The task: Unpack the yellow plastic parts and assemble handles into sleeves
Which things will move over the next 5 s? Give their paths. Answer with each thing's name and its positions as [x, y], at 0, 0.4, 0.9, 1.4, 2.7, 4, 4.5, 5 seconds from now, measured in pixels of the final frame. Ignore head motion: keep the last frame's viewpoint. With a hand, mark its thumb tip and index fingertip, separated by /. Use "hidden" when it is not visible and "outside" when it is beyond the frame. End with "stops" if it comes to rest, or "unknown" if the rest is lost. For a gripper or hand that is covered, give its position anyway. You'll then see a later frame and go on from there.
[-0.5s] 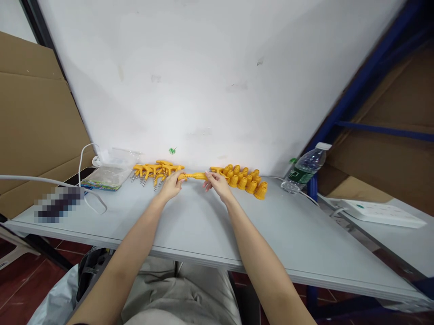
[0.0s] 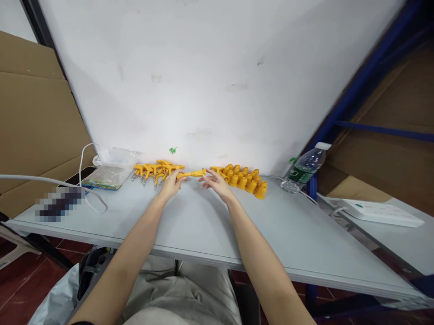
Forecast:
yellow corkscrew with sleeve: [193, 174] [193, 174] [193, 176] [193, 176] [211, 172] stops
left hand: [183, 177]/[185, 175] [184, 176]/[184, 175] [186, 178]/[186, 176] [184, 177]/[185, 175] [181, 178]/[184, 177] [171, 180]/[173, 172] [182, 174]/[182, 171] unknown
right hand: [201, 175]/[201, 169] [202, 175]/[202, 173] [203, 170]/[207, 180] [201, 170]/[203, 178] [220, 171]/[226, 161] [201, 184]/[204, 185] stops

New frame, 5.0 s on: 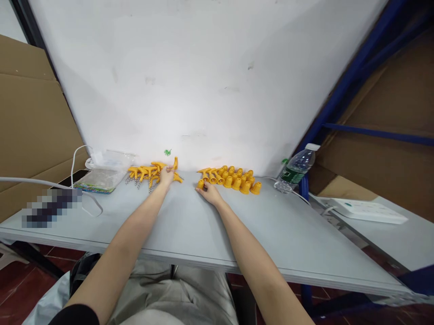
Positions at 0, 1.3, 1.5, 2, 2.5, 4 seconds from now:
right hand: [197, 188]/[200, 188] [196, 186]/[194, 180] [197, 184]/[195, 178] [196, 182]/[193, 177] [197, 180]/[194, 174] [202, 169]/[203, 184]

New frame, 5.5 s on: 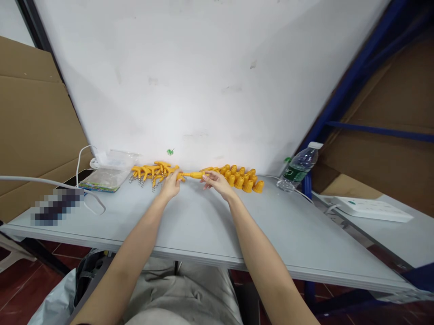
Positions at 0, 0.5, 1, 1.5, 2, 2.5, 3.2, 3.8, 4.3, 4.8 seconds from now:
yellow corkscrew T-handle: [183, 175] [183, 175] [183, 177] [183, 177] [183, 177] [183, 178] [183, 177] [183, 177] [183, 176] [202, 166]

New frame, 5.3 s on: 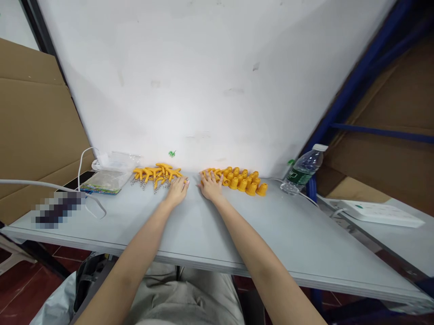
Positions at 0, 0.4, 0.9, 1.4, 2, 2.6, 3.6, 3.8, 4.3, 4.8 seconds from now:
yellow plastic sleeve: [234, 182] [233, 181] [232, 181] [206, 186] [206, 185] [206, 185] [201, 184] [200, 183] stops
yellow corkscrew T-handle: hidden hidden hidden [170, 172] [172, 173] [174, 176] [176, 177] [176, 178] [176, 178] [183, 179]
left hand: [187, 182]/[189, 179] [188, 182]/[189, 180] [184, 183]/[188, 181] [177, 181]/[181, 178] [178, 180]/[182, 177] [176, 175]/[171, 173] [171, 176]/[171, 171] [171, 177]/[170, 171] [171, 177]/[171, 171] [184, 178]/[183, 172]
right hand: [200, 182]/[200, 173] [230, 185]/[229, 179] [225, 184]/[224, 180] [201, 191]/[205, 188] [201, 191]/[206, 189] [201, 191]/[204, 188] [203, 187]/[199, 181] [201, 186]/[198, 179] [202, 184]/[200, 176] [199, 184]/[199, 175]

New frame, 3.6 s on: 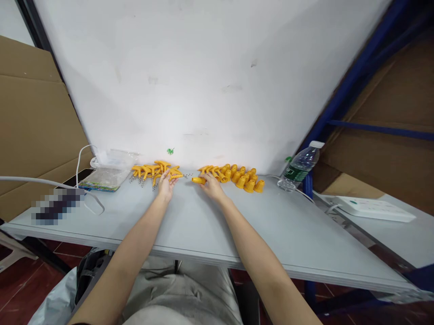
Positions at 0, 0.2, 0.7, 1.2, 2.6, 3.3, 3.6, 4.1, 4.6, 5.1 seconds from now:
left hand: [170, 174]/[169, 168] [169, 174]/[168, 168] [170, 174]/[169, 168] [182, 175]/[181, 169] [180, 183]/[182, 177] [183, 181]/[182, 177] stops
right hand: [201, 184]/[197, 178] [199, 183]/[196, 176] [200, 181]/[198, 173] [197, 181]/[197, 173] [199, 177]/[198, 176] [200, 177]/[198, 172] [199, 174]/[198, 175] stops

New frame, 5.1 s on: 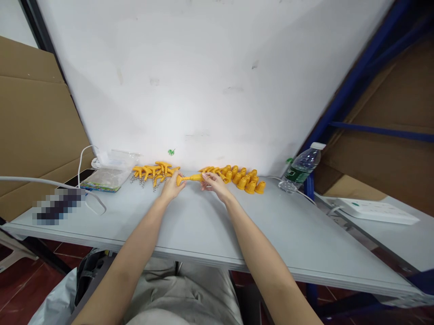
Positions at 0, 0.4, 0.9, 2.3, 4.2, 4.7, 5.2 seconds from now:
yellow plastic sleeve: [197, 178] [215, 168] [198, 175] [196, 178] stops
yellow corkscrew T-handle: [181, 180] [204, 159] [199, 167] [199, 170] stops
yellow plastic sleeve: hidden hidden [236, 178] [236, 177] [202, 189] stops
left hand: [184, 182]/[183, 177] [185, 183]/[182, 167] [185, 185]/[186, 173] [187, 187]/[190, 184] [86, 192]/[71, 185] [97, 177]/[86, 172] [169, 179]/[177, 178]
right hand: [200, 173]/[200, 177] [212, 167]/[216, 165] [198, 177]/[193, 174] [228, 175]/[224, 175] [196, 193]/[203, 193] stops

